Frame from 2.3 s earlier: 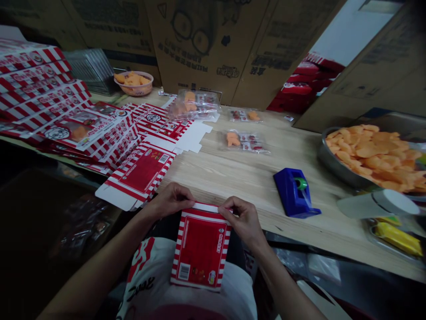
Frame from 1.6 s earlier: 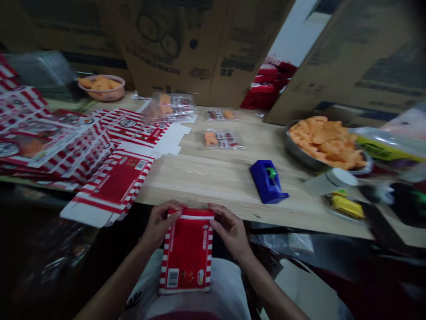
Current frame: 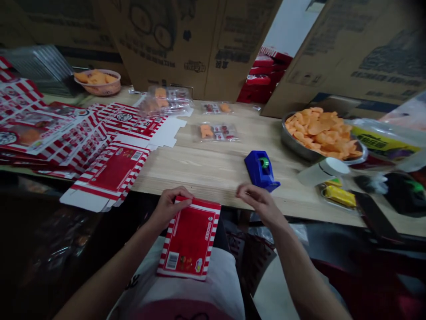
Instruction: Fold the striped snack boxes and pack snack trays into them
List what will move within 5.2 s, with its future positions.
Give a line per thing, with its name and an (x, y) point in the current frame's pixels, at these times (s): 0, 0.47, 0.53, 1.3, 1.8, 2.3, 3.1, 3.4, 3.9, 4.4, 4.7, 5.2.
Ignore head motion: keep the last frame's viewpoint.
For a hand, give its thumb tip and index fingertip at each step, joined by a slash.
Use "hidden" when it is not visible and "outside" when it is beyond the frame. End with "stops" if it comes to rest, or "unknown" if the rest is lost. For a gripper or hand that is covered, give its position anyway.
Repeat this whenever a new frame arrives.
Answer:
red striped snack box: (190, 238) (188, 240) (188, 241) (184, 191) (14, 115) outside stops
red striped snack box: (112, 172) (112, 172) (112, 172) (112, 172) (112, 172) (115, 172) (143, 188) (166, 193) (181, 212) (185, 224) (184, 226) (182, 228)
right hand: (239, 193)/(240, 198) (201, 208)/(205, 200) (200, 211)/(203, 200) (193, 181)/(198, 185) (161, 159)/(162, 161) (117, 146)/(120, 146) (150, 143)/(149, 145) (184, 187)/(177, 174) (201, 184)/(209, 171) (207, 195)/(205, 186) (208, 195)/(208, 184) (204, 197)/(200, 194)

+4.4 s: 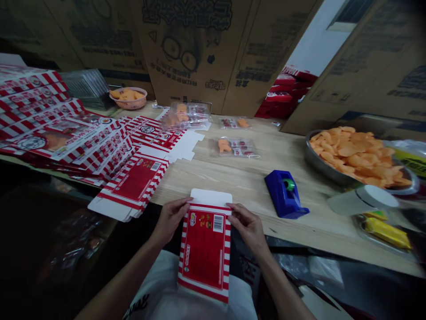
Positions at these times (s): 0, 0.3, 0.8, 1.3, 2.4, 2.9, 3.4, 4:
red striped snack box: (206, 247) (205, 249) (203, 250) (206, 252) (202, 253) (204, 253) (208, 246) (200, 236)
left hand: (191, 205)/(194, 199) (196, 207)/(194, 206) (192, 208)/(190, 212) (197, 211)/(201, 200) (194, 215)/(195, 215) (197, 218)/(202, 218) (200, 210)/(198, 208) (215, 201)/(212, 199)
right hand: (229, 216)/(226, 206) (230, 216)/(229, 204) (225, 217)/(221, 214) (215, 214)/(213, 214) (218, 219)/(217, 218) (223, 225)/(220, 225) (306, 204)/(304, 202) (310, 217)/(307, 221)

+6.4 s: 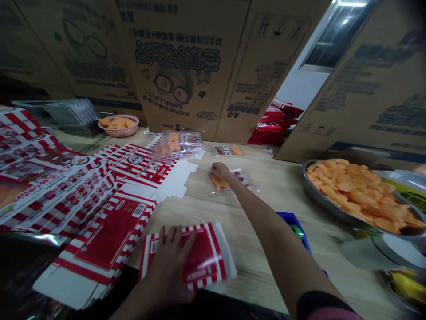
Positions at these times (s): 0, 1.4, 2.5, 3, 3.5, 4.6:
red striped snack box: (188, 255) (179, 250) outside outside outside outside
clear wrapped snack tray: (232, 181) (223, 219) hidden hidden hidden hidden
left hand: (188, 285)/(194, 232) (193, 275)/(182, 227) (187, 313)/(184, 290) (167, 299)/(169, 279) (165, 306)/(168, 296) (190, 309)/(194, 281)
right hand: (209, 167)/(210, 168) (239, 199)/(236, 209) (222, 304)/(222, 289) (199, 303)/(204, 288) (197, 301)/(198, 293) outside/(222, 318)

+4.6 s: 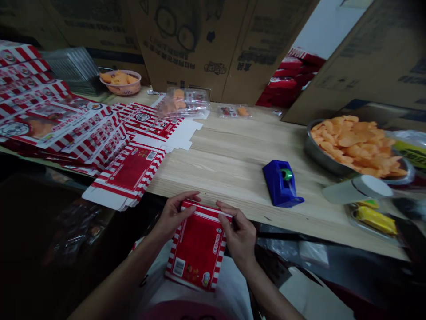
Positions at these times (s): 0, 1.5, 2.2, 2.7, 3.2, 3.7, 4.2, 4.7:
red striped snack box: (198, 246) (214, 251) (217, 260) (214, 238) (111, 162) (35, 106) (25, 116) (25, 116)
red striped snack box: (130, 172) (130, 172) (130, 172) (130, 172) (130, 172) (130, 172) (135, 174) (152, 185)
left hand: (196, 207)/(199, 195) (216, 210)/(210, 207) (227, 218)/(225, 217) (206, 206)/(207, 201) unknown
right hand: (221, 214)/(219, 212) (289, 207)/(291, 213) (226, 226)/(229, 210) (220, 214)/(227, 216) (200, 145)/(190, 145) (137, 150)/(141, 147) (133, 153)/(139, 152) (151, 149)/(155, 153)

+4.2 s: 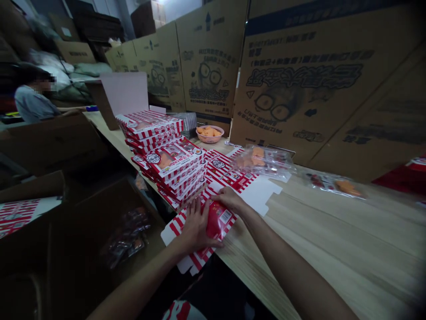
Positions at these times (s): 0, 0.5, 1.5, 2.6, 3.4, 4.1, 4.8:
red striped snack box: (208, 222) (241, 263) (283, 316) outside outside outside outside
left hand: (223, 249)/(209, 201) (236, 247)/(232, 228) (267, 285)/(268, 274) (283, 308)/(285, 308) (281, 319)/(282, 316) outside (291, 304)/(284, 291)
right hand: (211, 200)/(216, 200) (256, 224)/(253, 225) outside outside outside outside outside

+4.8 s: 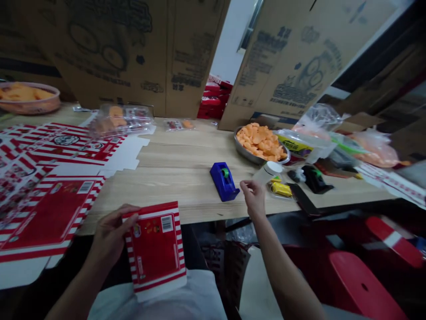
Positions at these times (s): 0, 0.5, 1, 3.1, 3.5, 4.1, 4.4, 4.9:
red striped snack box: (156, 249) (127, 252) (126, 263) hidden hidden (136, 203) (133, 206) (137, 208)
clear wrapped snack tray: (180, 124) (180, 124) (180, 124) (182, 131) (179, 133) (190, 155) (190, 170) (183, 187)
left hand: (139, 216)/(138, 212) (150, 202)/(148, 202) (162, 211)/(163, 212) unknown
right hand: (238, 183)/(239, 185) (238, 192)/(238, 196) (215, 206)/(217, 211) (172, 120)/(176, 124) (186, 129)/(189, 129) (193, 139)/(188, 139) (190, 153)/(179, 151) (172, 178)/(161, 182)

